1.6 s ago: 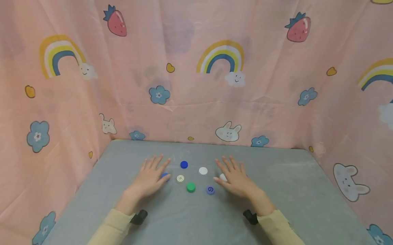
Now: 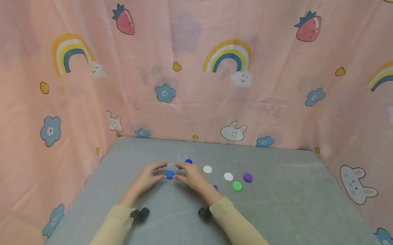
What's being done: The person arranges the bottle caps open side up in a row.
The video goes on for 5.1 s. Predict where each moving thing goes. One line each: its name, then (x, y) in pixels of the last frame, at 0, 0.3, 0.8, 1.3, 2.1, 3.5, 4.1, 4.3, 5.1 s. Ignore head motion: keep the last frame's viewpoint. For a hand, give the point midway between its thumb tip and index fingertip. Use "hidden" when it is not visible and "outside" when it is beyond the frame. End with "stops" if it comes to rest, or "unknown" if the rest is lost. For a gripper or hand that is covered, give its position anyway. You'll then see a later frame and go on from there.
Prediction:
medium blue bottle cap: (170, 175) (170, 175) (170, 174) (170, 174) (170, 172) (170, 184) stops
left hand: (173, 169) (173, 170) (175, 172) (175, 173) (175, 171) (175, 183) stops
right hand: (180, 170) (179, 170) (178, 173) (177, 174) (177, 172) (176, 184) stops

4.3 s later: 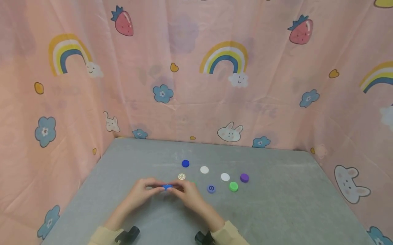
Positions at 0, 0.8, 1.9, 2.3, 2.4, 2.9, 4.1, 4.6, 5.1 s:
medium blue bottle cap: (167, 186) (166, 188) (162, 188) (160, 189) (159, 189) (158, 192) (144, 199) (141, 201) (138, 205)
left hand: (171, 186) (170, 185) (168, 187) (165, 188) (165, 188) (163, 191) (150, 196) (146, 199) (143, 202)
right hand: (173, 186) (173, 187) (170, 186) (168, 189) (167, 189) (165, 191) (154, 198) (151, 201) (149, 204)

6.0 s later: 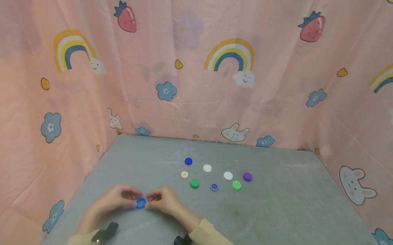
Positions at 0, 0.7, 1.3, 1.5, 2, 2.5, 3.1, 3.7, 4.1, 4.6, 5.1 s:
cream and gold bottle cap: (185, 175) (185, 175) (185, 175) (185, 175) (185, 175) (184, 175) (184, 175) (184, 173) (182, 172) (179, 175) (175, 178)
left hand: (146, 196) (167, 176) (184, 173) (187, 172) (189, 174) (190, 174) (190, 175) (190, 174) (188, 172) (185, 175) (182, 178)
right hand: (153, 200) (179, 175) (192, 169) (193, 170) (193, 174) (192, 175) (191, 175) (190, 174) (189, 172) (185, 176) (182, 178)

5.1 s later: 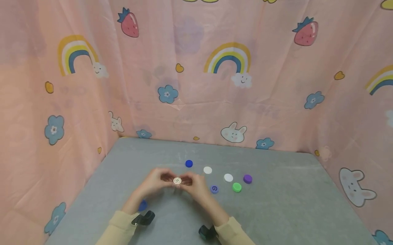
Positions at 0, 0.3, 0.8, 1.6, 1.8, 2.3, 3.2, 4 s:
cream and gold bottle cap: (177, 180) (176, 183) (175, 188) (175, 189) (174, 190) (174, 190) (171, 191) (170, 191)
left hand: (183, 180) (182, 183) (180, 188) (179, 188) (179, 187) (178, 188) (177, 190) (175, 191)
right hand: (183, 181) (182, 184) (181, 189) stops

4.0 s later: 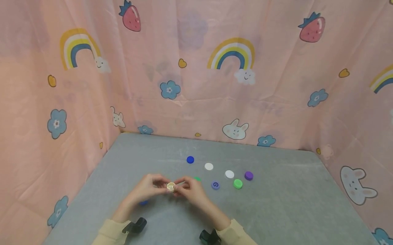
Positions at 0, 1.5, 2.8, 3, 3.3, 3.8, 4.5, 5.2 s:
cream and gold bottle cap: (171, 186) (165, 193) (161, 201) (160, 202) stops
left hand: (177, 186) (170, 193) (167, 200) (166, 202) (166, 202) (166, 197) (178, 171) (190, 156)
right hand: (180, 185) (174, 193) (170, 203) (170, 203) (169, 203) (172, 198) (190, 169) (198, 157)

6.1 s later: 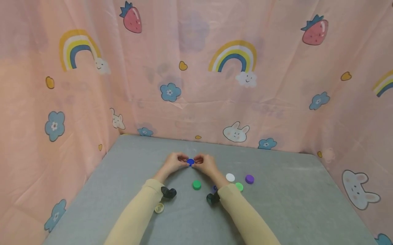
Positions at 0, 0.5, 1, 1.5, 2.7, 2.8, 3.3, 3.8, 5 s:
dark blue bottle cap: (190, 162) (190, 162) (191, 162) (191, 160) (187, 177) (187, 178) (186, 186) (184, 191) (182, 192)
left hand: (194, 161) (195, 162) (195, 162) (196, 160) (193, 176) (193, 178) (192, 186) (189, 190) (187, 189)
right hand: (199, 162) (199, 162) (198, 162) (199, 161) (195, 175) (195, 178) (194, 186) (191, 189) (190, 189)

